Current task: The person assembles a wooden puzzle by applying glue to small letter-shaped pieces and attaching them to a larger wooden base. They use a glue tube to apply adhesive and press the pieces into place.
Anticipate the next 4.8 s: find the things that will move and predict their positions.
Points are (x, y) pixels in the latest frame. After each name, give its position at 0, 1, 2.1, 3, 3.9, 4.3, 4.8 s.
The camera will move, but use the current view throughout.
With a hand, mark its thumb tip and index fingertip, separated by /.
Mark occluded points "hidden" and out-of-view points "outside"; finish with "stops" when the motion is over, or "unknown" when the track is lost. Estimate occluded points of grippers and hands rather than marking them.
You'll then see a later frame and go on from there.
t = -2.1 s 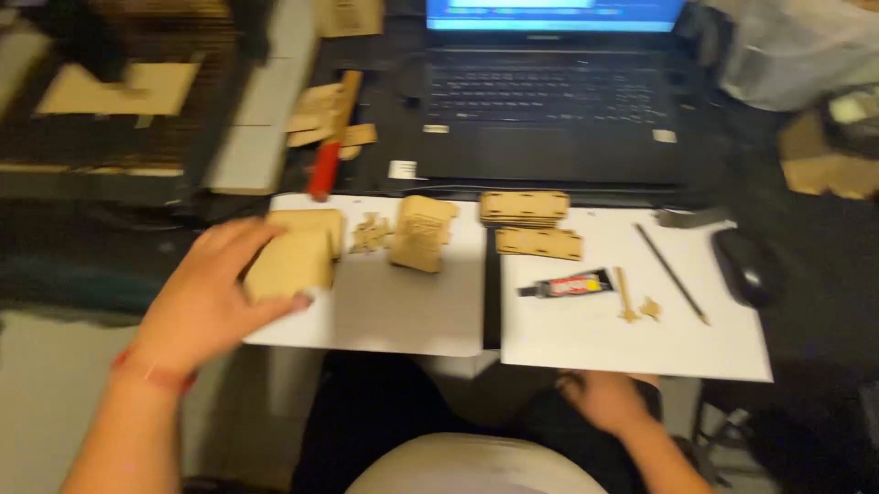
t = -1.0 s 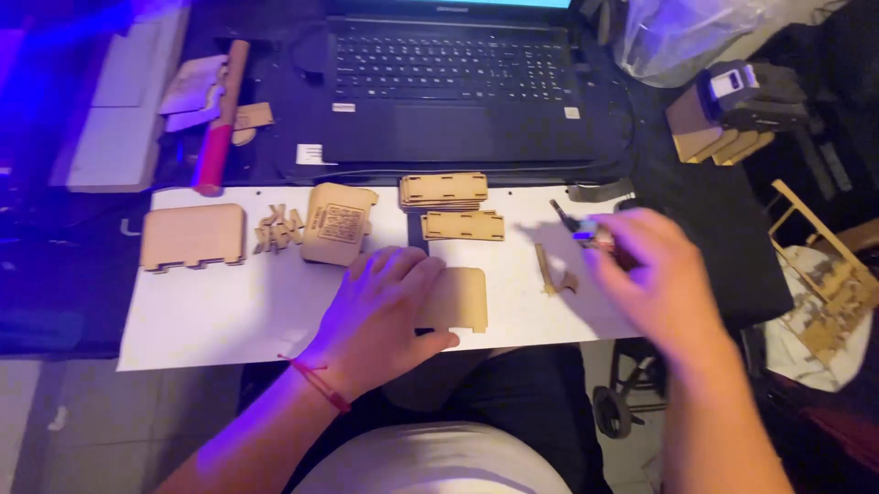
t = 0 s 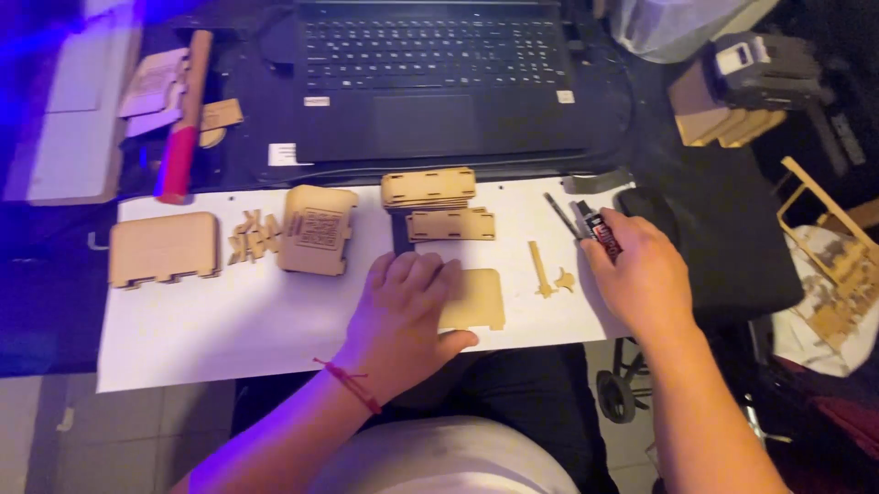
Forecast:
wooden letter M: hidden hidden hidden (421, 312) (493, 283) (473, 298) (469, 294)
left hand: (469, 340)/(454, 267) (272, 286)/(268, 255) (242, 242)/(249, 241) (402, 312)/(404, 317) (408, 325)/(415, 310) (352, 307)/(353, 298) (395, 345)/(398, 335)
right hand: (586, 246)/(602, 215) (540, 300)/(545, 253) (583, 262)/(593, 228) (534, 332)/(527, 300) (507, 292)/(500, 270) (488, 292)/(473, 283) (598, 249)/(609, 229)

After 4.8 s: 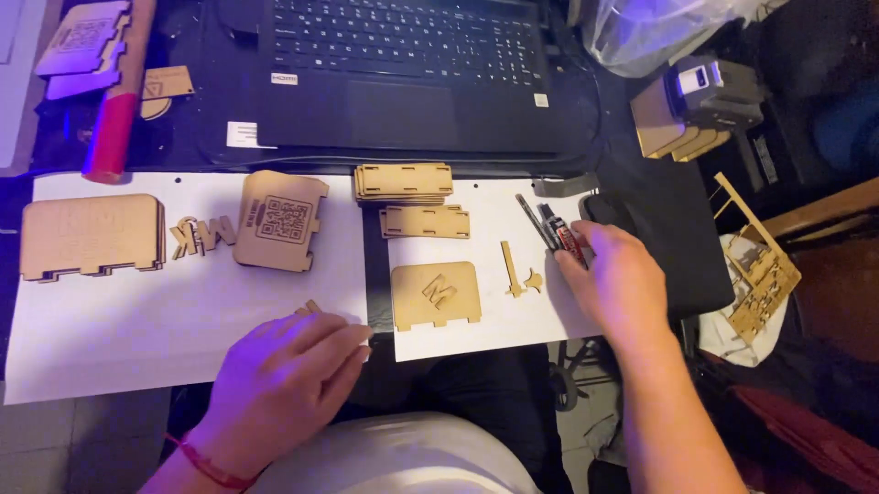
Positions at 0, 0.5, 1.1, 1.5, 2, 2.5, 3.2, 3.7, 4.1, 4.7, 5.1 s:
black glue tube: (569, 242) (514, 369) (471, 373) (495, 307) (497, 316) (491, 321) (510, 314) (510, 333) (526, 347) (514, 327) (536, 339)
small black glue cap: (545, 211) (522, 233) (487, 267) (458, 295) (461, 305) (454, 306) (373, 287) (351, 286) (347, 287) (346, 302) (345, 313)
left hand: (365, 346)/(368, 335) (455, 378)/(460, 350) (456, 378)/(452, 363) (461, 296)/(437, 317) (469, 320)/(464, 302) (464, 313)/(476, 305) (384, 296)/(373, 300) (343, 298)/(338, 284) (340, 299)/(333, 284) (396, 315)/(391, 305) (341, 320)/(348, 298)
right hand: (563, 253)/(573, 234) (548, 357)/(521, 348) (452, 396)/(449, 370) (479, 318)/(478, 280) (481, 326)/(484, 295) (472, 326)/(480, 314) (481, 316)/(483, 285) (507, 337)/(524, 317) (529, 349)/(530, 321) (519, 343)/(531, 317) (547, 337)/(543, 332)

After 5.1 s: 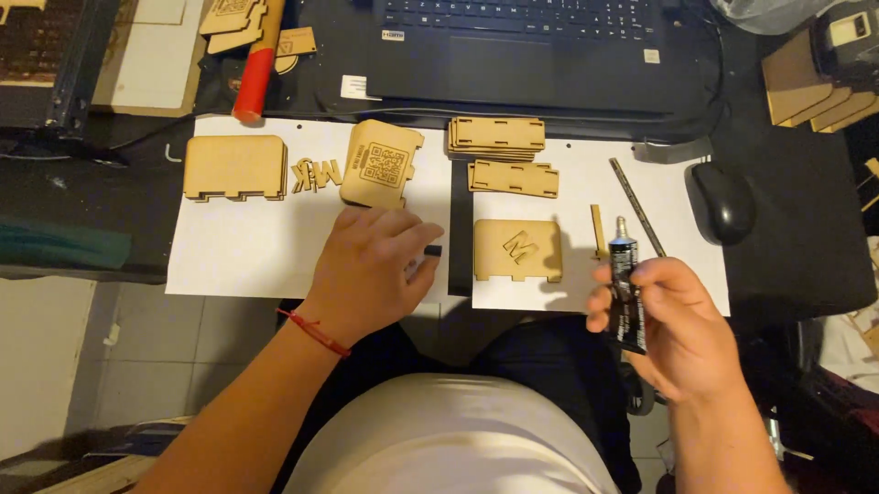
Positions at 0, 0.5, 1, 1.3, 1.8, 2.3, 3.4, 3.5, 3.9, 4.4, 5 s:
black glue tube: (626, 292) (783, 328) (777, 339) (768, 336) (682, 277) (620, 247) (586, 216) (587, 217) (595, 216) (594, 219) (600, 210)
small black glue cap: (433, 251) hidden hidden hidden (595, 150) stops
left hand: (429, 256)/(437, 235) (560, 191)/(547, 204) (588, 116)/(602, 136) (569, 139)/(583, 165) (508, 254)/(517, 227) (517, 256)/(521, 235) (515, 252)/(517, 234) stops
right hand: (639, 293)/(636, 285) (779, 350)/(829, 316) (764, 363)/(825, 330) (751, 359)/(817, 332) (674, 304)/(677, 259) (603, 256)/(614, 235) (558, 229)/(574, 208) (556, 229)/(573, 208) (567, 230)/(577, 209) (565, 230)/(571, 212) (576, 217)/(581, 209)

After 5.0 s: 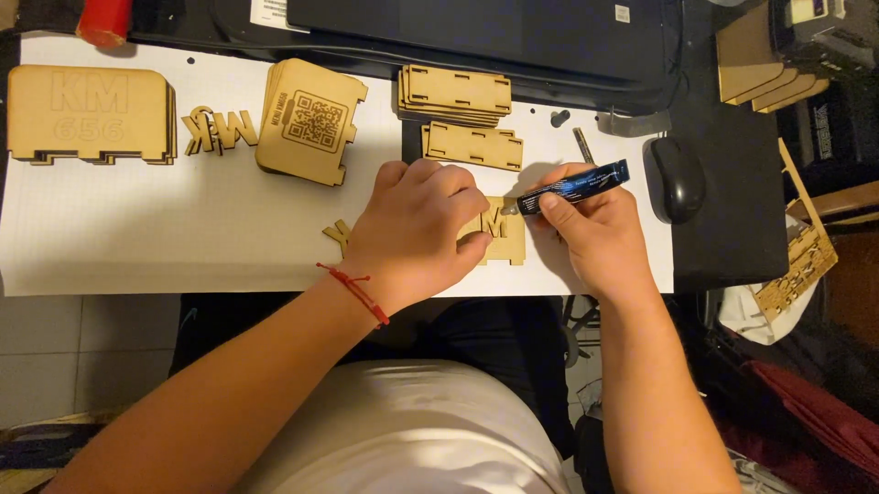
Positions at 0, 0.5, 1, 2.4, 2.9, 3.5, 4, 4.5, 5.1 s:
black glue tube: (570, 188) (571, 189) (572, 188) (612, 188) (625, 200) (572, 197) (563, 195) (593, 196) (675, 251)
wooden letter M: (493, 221) (493, 222) (493, 222) (492, 221) (492, 222) (492, 222) (492, 223) (491, 219) (537, 269)
left hand: (479, 236)/(475, 215) (480, 235)/(476, 213) (478, 236)/(475, 215) (481, 239)/(472, 219) (482, 232)/(480, 212) (483, 232)/(481, 213) (479, 233)/(477, 215) (479, 227)/(486, 207) (533, 267)/(531, 262)
right hand: (544, 195)/(548, 185) (543, 196)/(548, 186) (543, 196)/(545, 188) (590, 202)/(593, 168) (612, 201)/(601, 176) (542, 204)/(561, 187) (530, 204)/(551, 186) (558, 198)/(572, 189) (646, 244)/(652, 224)

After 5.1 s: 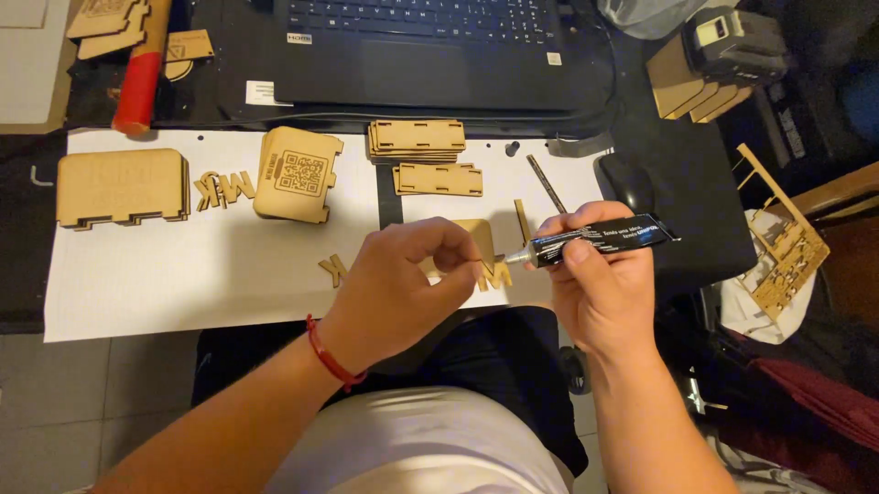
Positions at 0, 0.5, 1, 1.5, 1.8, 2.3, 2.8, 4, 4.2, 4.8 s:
black glue tube: (595, 240) (640, 299) (637, 346) (640, 365) (650, 355) (671, 390) (669, 386) (641, 401) (649, 410) (703, 367)
wooden letter M: (494, 274) (508, 335) (506, 366) (505, 388) (519, 401) (522, 389) (520, 384) (516, 366) (517, 364) (510, 329)
left hand: (474, 265)/(474, 262) (494, 324)/(494, 324) (479, 354)/(486, 355) (469, 373)/(479, 374) (489, 393)/(495, 391) (495, 385)/(494, 384) (492, 379)/(492, 383) (496, 379)/(493, 367) (493, 374)/(489, 364) (486, 336)/(479, 328)
right hand: (568, 236)/(575, 221) (602, 299)/(613, 272) (592, 351)/(612, 320) (596, 372)/(609, 337) (619, 363)/(623, 326) (624, 399)/(638, 351) (618, 395)/(634, 350) (589, 393)/(626, 364) (589, 397)/(626, 372) (674, 375)/(681, 342)

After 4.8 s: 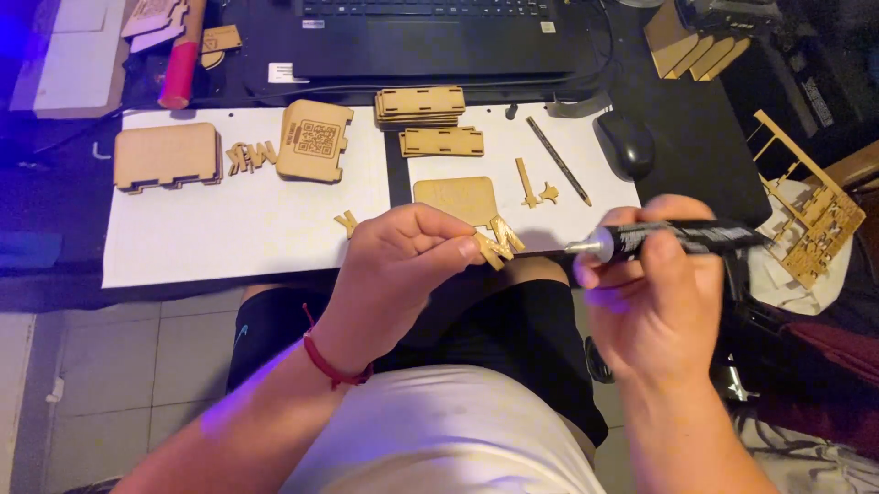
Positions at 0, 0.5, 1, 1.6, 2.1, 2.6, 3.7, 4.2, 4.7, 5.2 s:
black glue tube: (666, 239) (615, 186) (593, 149) (588, 156) (590, 157) (602, 131) (630, 143) (622, 105) outside (562, 155)
wooden letter M: (499, 242) (524, 213) (482, 203) (482, 155) (480, 179) (479, 200) (470, 193) stops
wooden letter K: (346, 224) (346, 224) (346, 224) (346, 224) (346, 224) (346, 224) (346, 224) (346, 224) (348, 225) (415, 204)
left hand: (477, 247)/(471, 244) (505, 208)/(501, 203) (468, 197)/(469, 204) (460, 147)/(460, 147) (466, 170)/(462, 171) (461, 193)/(463, 202) (456, 177)/(457, 189) (335, 181)/(338, 169) (343, 244)/(328, 211) (403, 219)/(404, 183)
right hand: (638, 246)/(648, 224) (615, 181)/(598, 175) (595, 145)/(586, 141) (580, 160)/(581, 143) (601, 165)/(588, 141) (636, 134)/(596, 114) (653, 150)/(624, 127) (664, 114)/(629, 86) (653, 59)/(631, 32) (593, 164)/(557, 138)

